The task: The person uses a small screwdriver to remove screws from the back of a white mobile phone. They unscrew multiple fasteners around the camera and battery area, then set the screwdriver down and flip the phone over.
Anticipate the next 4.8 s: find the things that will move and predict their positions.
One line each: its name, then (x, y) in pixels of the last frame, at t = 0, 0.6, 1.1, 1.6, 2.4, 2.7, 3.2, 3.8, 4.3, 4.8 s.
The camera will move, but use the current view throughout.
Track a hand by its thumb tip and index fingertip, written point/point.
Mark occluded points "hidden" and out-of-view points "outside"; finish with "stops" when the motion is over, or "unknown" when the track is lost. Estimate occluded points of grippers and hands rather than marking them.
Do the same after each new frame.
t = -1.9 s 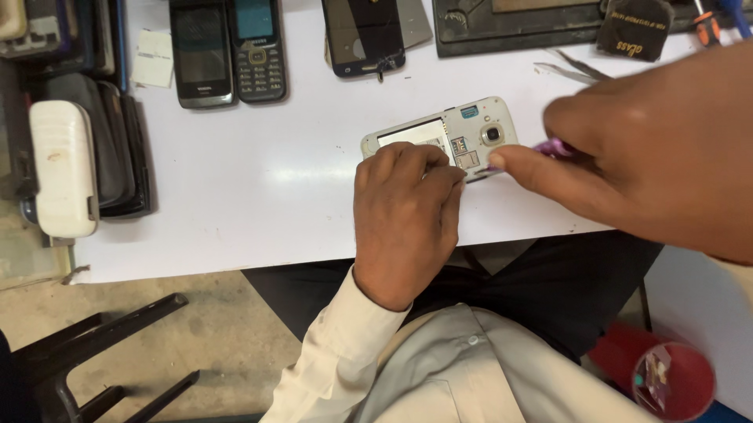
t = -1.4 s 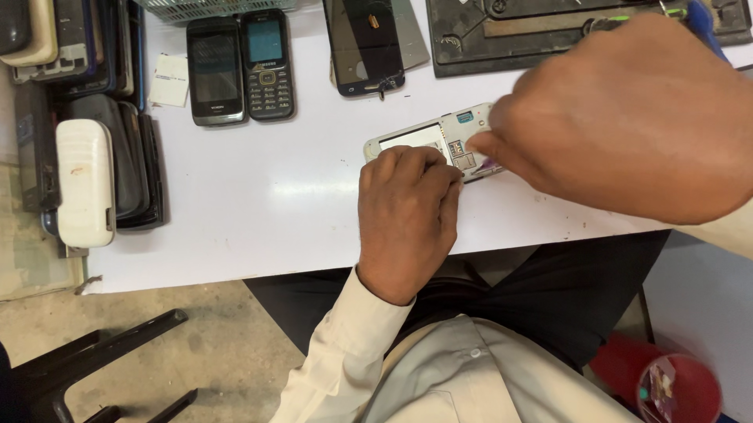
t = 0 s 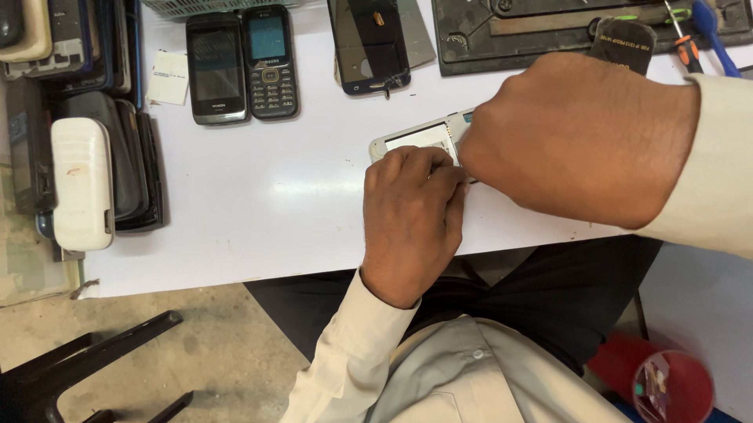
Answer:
left hand: (460, 187)/(464, 175) (453, 188)/(457, 176) (451, 186)/(457, 173) (449, 186)/(453, 176) (444, 184)/(446, 175) (445, 185)/(446, 175) (445, 182)/(447, 172) (455, 182)/(456, 172) (457, 179)/(460, 169) (459, 179)/(461, 168)
right hand: (525, 158)/(530, 151) (506, 157)/(512, 145) (509, 152)/(511, 140) (527, 160)/(527, 146) (534, 161)/(535, 153) (525, 163)/(526, 155) (537, 165)/(537, 157) (539, 80)/(545, 70) (536, 82)/(541, 64) (534, 79)/(540, 66)

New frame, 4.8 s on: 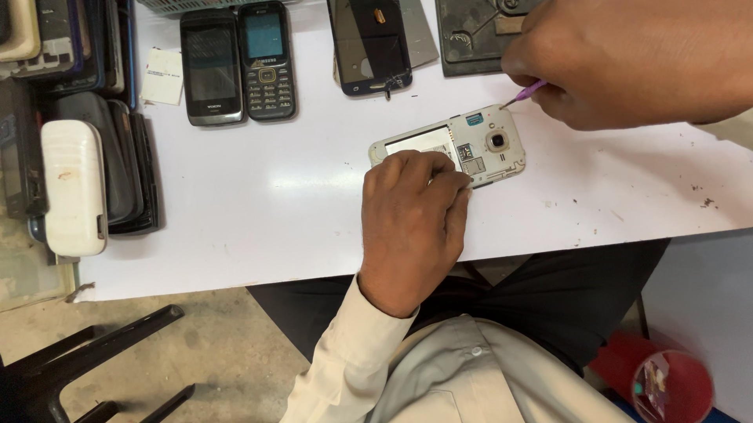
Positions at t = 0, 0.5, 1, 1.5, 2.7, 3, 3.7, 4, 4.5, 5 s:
purple precision screwdriver: (533, 88) (508, 100) (503, 102) (503, 104) (554, 11) (545, 14) (554, 15) (542, 16) (549, 26) (477, 40)
right hand: (543, 90)/(550, 77) (549, 81)/(562, 78) (538, 81)/(554, 81) (560, 79)/(564, 83) (530, 27)/(526, 18) (522, 30)/(518, 22) (534, 29)/(530, 23) (519, 31)/(511, 26) (541, 19)/(539, 34) (483, 53)/(483, 32)

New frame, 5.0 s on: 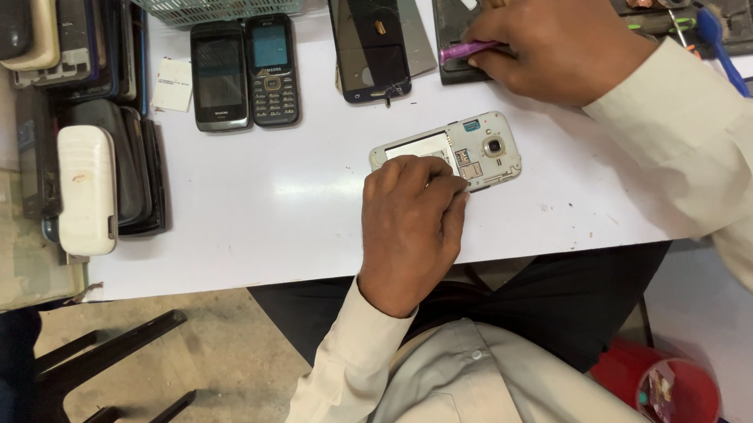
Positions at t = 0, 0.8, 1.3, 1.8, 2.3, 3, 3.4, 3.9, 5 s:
purple precision screwdriver: (473, 49) (528, 89) (527, 170) (532, 170) (522, 194) (647, 133) (618, 148) (601, 155) (593, 141)
white smartphone with open back: (446, 157) (438, 158) (437, 171) (436, 173) (440, 173) stops
left hand: (461, 196)/(463, 186) (455, 196)/(457, 186) (453, 205)/(454, 196) stops
right hand: (478, 62)/(478, 42) (523, 108)/(542, 99) (527, 184)/(529, 169) (533, 182)/(524, 163) (537, 198)/(520, 178) (632, 137)/(617, 137) (593, 159)/(632, 132) (580, 166)/(619, 137) (574, 153)/(609, 108)

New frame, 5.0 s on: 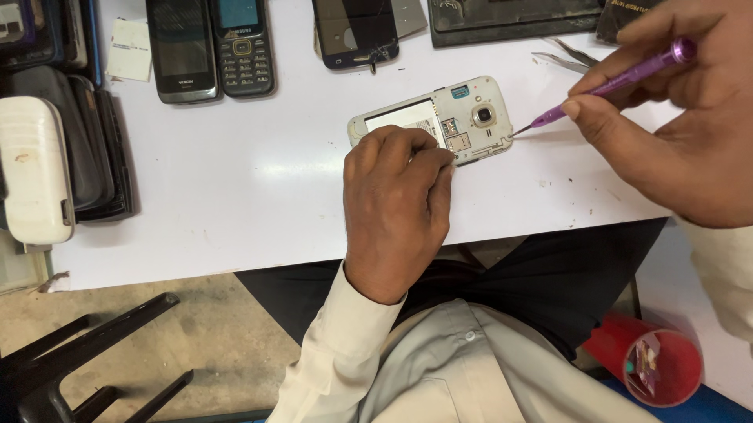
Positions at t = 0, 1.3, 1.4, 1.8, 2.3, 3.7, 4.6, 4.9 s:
purple precision screwdriver: (606, 88) (525, 131) (524, 131) (525, 132) (527, 129) (513, 133) (524, 126) (516, 130)
right hand: (582, 103)/(628, 45) (551, 130)/(574, 107) (547, 129)/(591, 105) (558, 120)/(557, 97) (556, 127)/(547, 94) (576, 114)/(596, 110) (553, 120)/(561, 96) (569, 114)/(594, 105)

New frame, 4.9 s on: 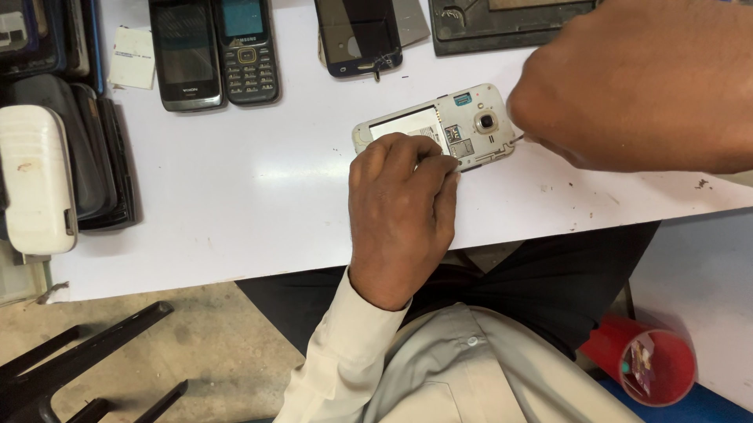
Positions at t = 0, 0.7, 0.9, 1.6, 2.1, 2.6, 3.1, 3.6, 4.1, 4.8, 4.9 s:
purple precision screwdriver: (521, 137) (517, 138) (524, 135) outside (453, 1) (456, 0) (555, 65) (545, 89) (523, 75) (455, 79) (452, 83)
right hand: (574, 121)/(599, 113) (580, 113)/(611, 107) (560, 124)/(565, 106) (490, 20)/(493, 4) (453, 18)/(457, 1) (473, 16)/(501, 26) (544, 87)/(536, 68) (538, 101)/(536, 81) (509, 97)/(517, 80) (449, 105)/(442, 86) (448, 104)/(443, 84)

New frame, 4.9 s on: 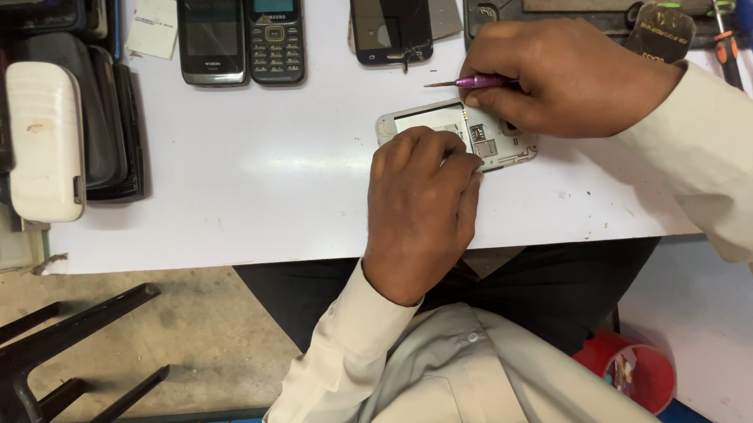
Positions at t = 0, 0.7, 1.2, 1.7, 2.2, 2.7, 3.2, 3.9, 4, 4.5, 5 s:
purple precision screwdriver: (486, 82) (490, 70) (487, 74) (507, 66) (627, 3) (675, 65) (616, 55) (565, 54) (565, 53) (544, 51) (548, 77)
white smartphone with open back: (458, 136) (456, 136) (458, 136) (460, 138) (481, 144) (488, 137) stops
left hand: (475, 178)/(476, 165) (473, 179)/(474, 166) (477, 176)/(478, 163) (477, 180)/(478, 167) (498, 184)/(484, 135) (524, 186)/(494, 103) (519, 177)/(484, 97) (517, 176)/(476, 98) (517, 176)/(476, 97) (518, 176)/(480, 99) (519, 178)/(481, 101)
right hand: (480, 104)/(476, 83) (483, 98)/(472, 85) (473, 102)/(475, 83) (484, 96)/(486, 71) (642, 32)/(628, 20) (645, 70)/(646, 37) (595, 63)/(568, 61) (543, 61)/(539, 64) (542, 60)/(535, 61) (522, 71)/(527, 58) (521, 93)/(522, 77)

